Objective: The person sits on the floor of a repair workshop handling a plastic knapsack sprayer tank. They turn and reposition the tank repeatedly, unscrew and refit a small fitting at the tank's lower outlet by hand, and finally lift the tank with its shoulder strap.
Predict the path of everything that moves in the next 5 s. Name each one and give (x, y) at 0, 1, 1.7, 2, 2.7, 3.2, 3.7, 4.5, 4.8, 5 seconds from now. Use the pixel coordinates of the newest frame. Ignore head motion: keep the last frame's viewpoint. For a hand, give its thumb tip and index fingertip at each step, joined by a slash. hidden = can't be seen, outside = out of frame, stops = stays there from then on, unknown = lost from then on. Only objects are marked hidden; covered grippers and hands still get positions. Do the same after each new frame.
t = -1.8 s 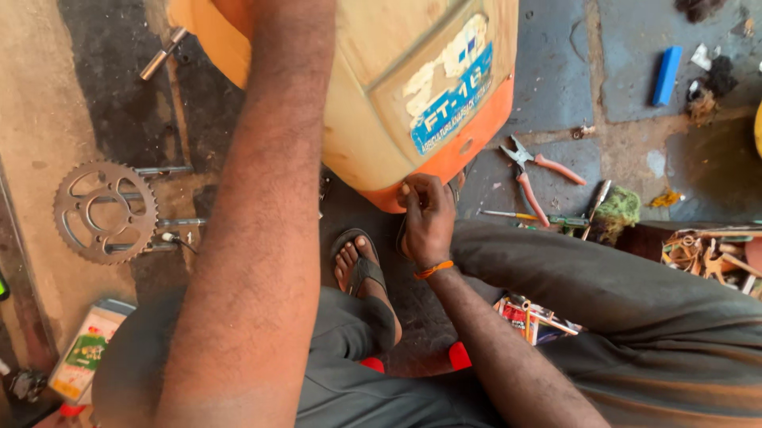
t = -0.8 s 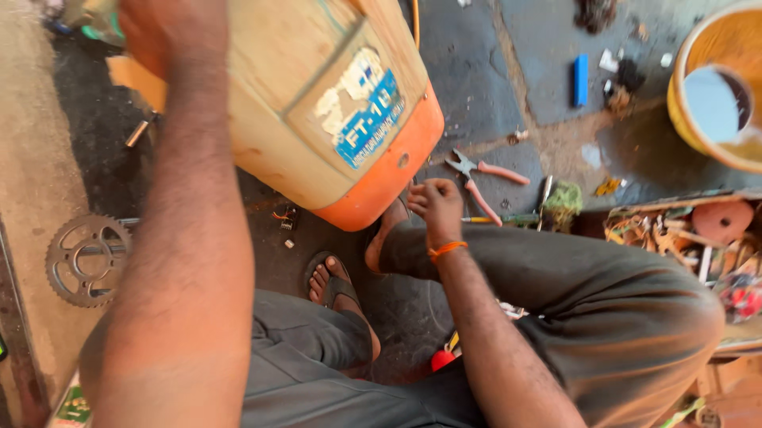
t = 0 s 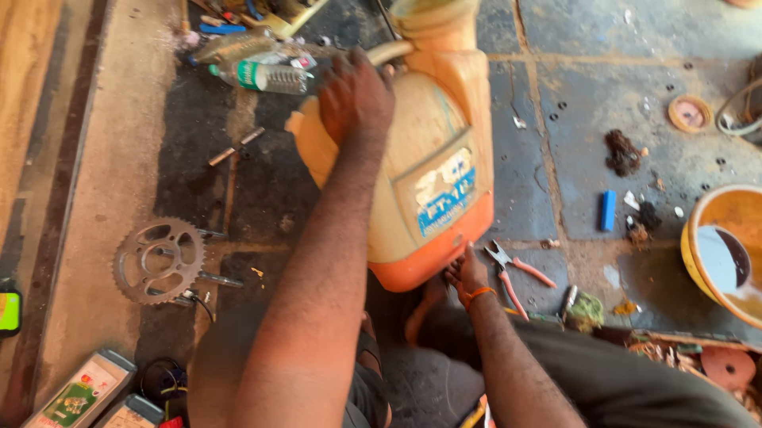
yellow knapsack sprayer tank with orange base: (411, 160) (416, 161) (401, 166) (397, 168) (402, 168) (420, 161) (523, 129) (594, 192) (604, 192) (612, 189)
left hand: (389, 71)/(357, 64) (320, 101)/(315, 111) (315, 127)/(305, 125) (316, 132)/(305, 130) (318, 132)/(310, 134) (336, 105)/(331, 109) (574, 112)/(534, 88) (465, 229)/(461, 255) (466, 219)/(455, 249) (474, 218)/(469, 244)
right hand: (470, 233)/(453, 250) (515, 184)/(510, 197) (526, 203)/(511, 221) (541, 179)/(534, 179) (523, 191)/(522, 189) (539, 213)/(537, 210) (603, 180)/(593, 174) (725, 125)/(718, 125) (737, 129)/(734, 134) (752, 142)/(752, 148)

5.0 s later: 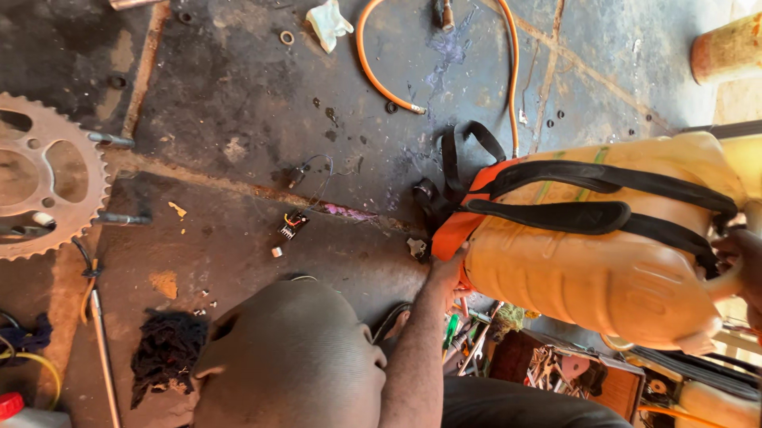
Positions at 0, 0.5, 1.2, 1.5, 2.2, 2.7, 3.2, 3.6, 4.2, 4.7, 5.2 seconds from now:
yellow knapsack sprayer tank with orange base: (601, 238) (606, 246) (609, 246) (612, 249) (565, 211) (557, 219) (547, 214) (523, 211) (521, 173) (438, 166) (548, 207)
left hand: (476, 225)/(444, 238) (486, 230)/(484, 247) (499, 221)/(503, 248) (501, 222)/(506, 240) (444, 220)/(413, 232) (446, 203)/(434, 215) (387, 233)/(386, 247) outside/(697, 246) (571, 286)/(588, 261) (496, 170)/(471, 98) (515, 230)/(592, 136)
right hand: (711, 236)/(704, 239) (708, 249)/(704, 253) (713, 264)/(707, 276) (712, 262)/(709, 262) (662, 221)/(671, 190) (654, 203)/(662, 204) (653, 188)/(642, 206) (746, 181)/(650, 180) (467, 247)/(467, 237) (371, 247)/(356, 249) (410, 231)/(405, 220)

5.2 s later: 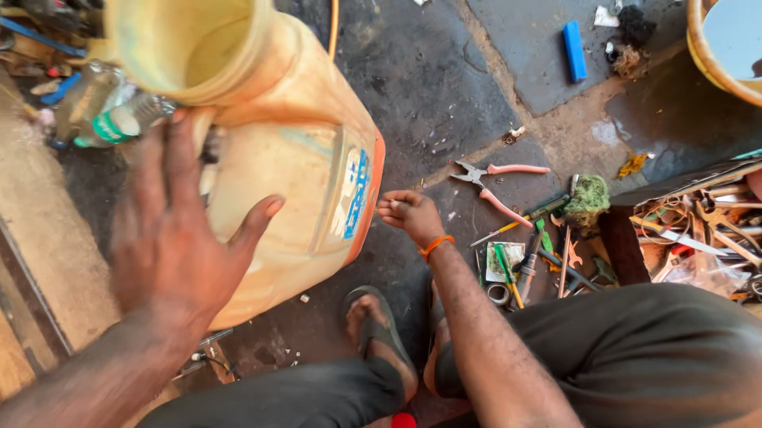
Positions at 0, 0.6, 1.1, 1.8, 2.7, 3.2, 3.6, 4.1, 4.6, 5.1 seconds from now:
yellow knapsack sprayer tank with orange base: (274, 166) (275, 166) (277, 170) (270, 167) (268, 160) (272, 162) (270, 160) (271, 164) (279, 183) (280, 188)
left hand: (278, 207)/(177, 116) (268, 217)/(172, 123) (265, 214)/(174, 121) (265, 220)/(175, 126) (299, 253)/(189, 130) (300, 242)/(193, 126) (297, 240)/(192, 129) (290, 237)/(190, 131) (280, 226)/(189, 130) (282, 218)/(195, 138)
right hand: (392, 199)/(384, 193) (373, 212)/(370, 211) (374, 208)/(371, 209) (376, 209)/(371, 207) (378, 211)/(375, 208) (375, 211)/(375, 207) (375, 210)/(374, 206) (374, 209)/(375, 208) (360, 264)/(364, 266) (353, 256)/(355, 259)

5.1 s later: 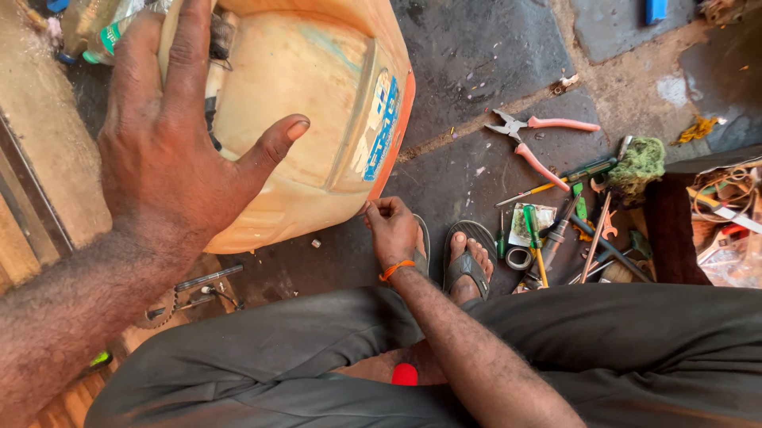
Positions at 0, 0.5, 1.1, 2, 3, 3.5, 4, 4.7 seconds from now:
yellow knapsack sprayer tank with orange base: (298, 95) (283, 90) (279, 82) (284, 95) (287, 89) (281, 87) (279, 93) (284, 96)
left hand: (298, 135)/(196, 9) (300, 134)/outside (306, 141)/outside (288, 140)/(201, 30) (292, 131)/(193, 22) (313, 166)/(224, 39) (307, 133)/(227, 59) (311, 103)/(228, 35)
right hand: (368, 202)/(371, 205) (371, 204)/(371, 204) (373, 208)/(371, 208) (375, 207)/(372, 208) (375, 207)/(373, 206) (378, 210)/(373, 211) (378, 204)/(375, 203) (415, 171)/(410, 171)

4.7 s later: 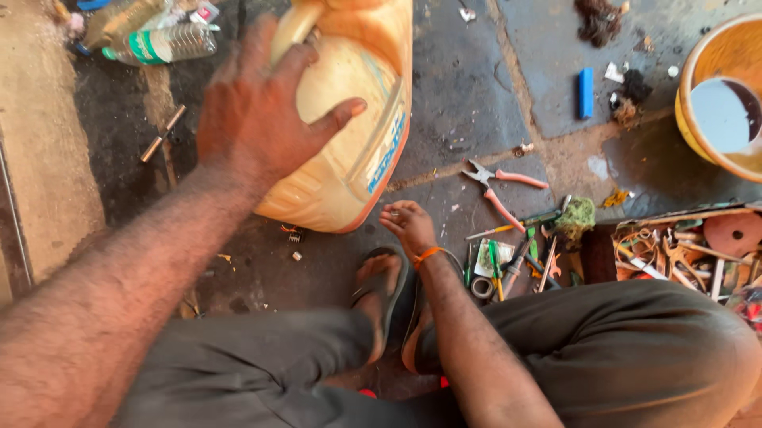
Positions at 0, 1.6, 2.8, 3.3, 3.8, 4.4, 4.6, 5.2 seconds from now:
yellow knapsack sprayer tank with orange base: (339, 101) (277, 101) (323, 110) (310, 93) (313, 81) (310, 85) (312, 85) (317, 103)
left hand: (361, 109)/(309, 51) (205, 9)/outside unknown
right hand: (398, 203)/(394, 203) (387, 165)/(376, 195) (339, 212)/(369, 197) (327, 191)/(356, 173) (328, 167)/(351, 156) (349, 144)/(355, 144) (351, 142)/(359, 142) (368, 139)/(376, 143)

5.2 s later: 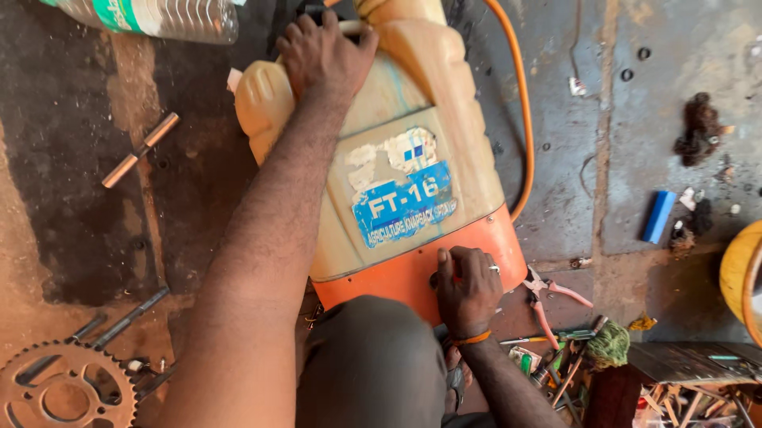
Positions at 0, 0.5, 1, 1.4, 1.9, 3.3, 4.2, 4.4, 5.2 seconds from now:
yellow knapsack sprayer tank with orange base: (381, 172) (376, 167) (369, 167) (372, 186) (381, 187) (398, 224) (396, 224) (395, 221) (381, 223)
left hand: (368, 29)/(324, 15) (350, 33)/(312, 29) (348, 33)/(313, 37) (347, 51)/(312, 54) (354, 54)/(320, 60) (358, 91)/(326, 97) (353, 88)/(310, 89) (353, 87)/(307, 90) (332, 104)/(299, 106)
right hand: (443, 252)/(452, 260) (455, 253)/(458, 257) (467, 267)/(458, 259) (437, 276)/(432, 270) (441, 283)/(441, 273) (465, 312)/(469, 302) (457, 319)/(457, 308) (458, 317)/(456, 304) (462, 310)/(469, 304)

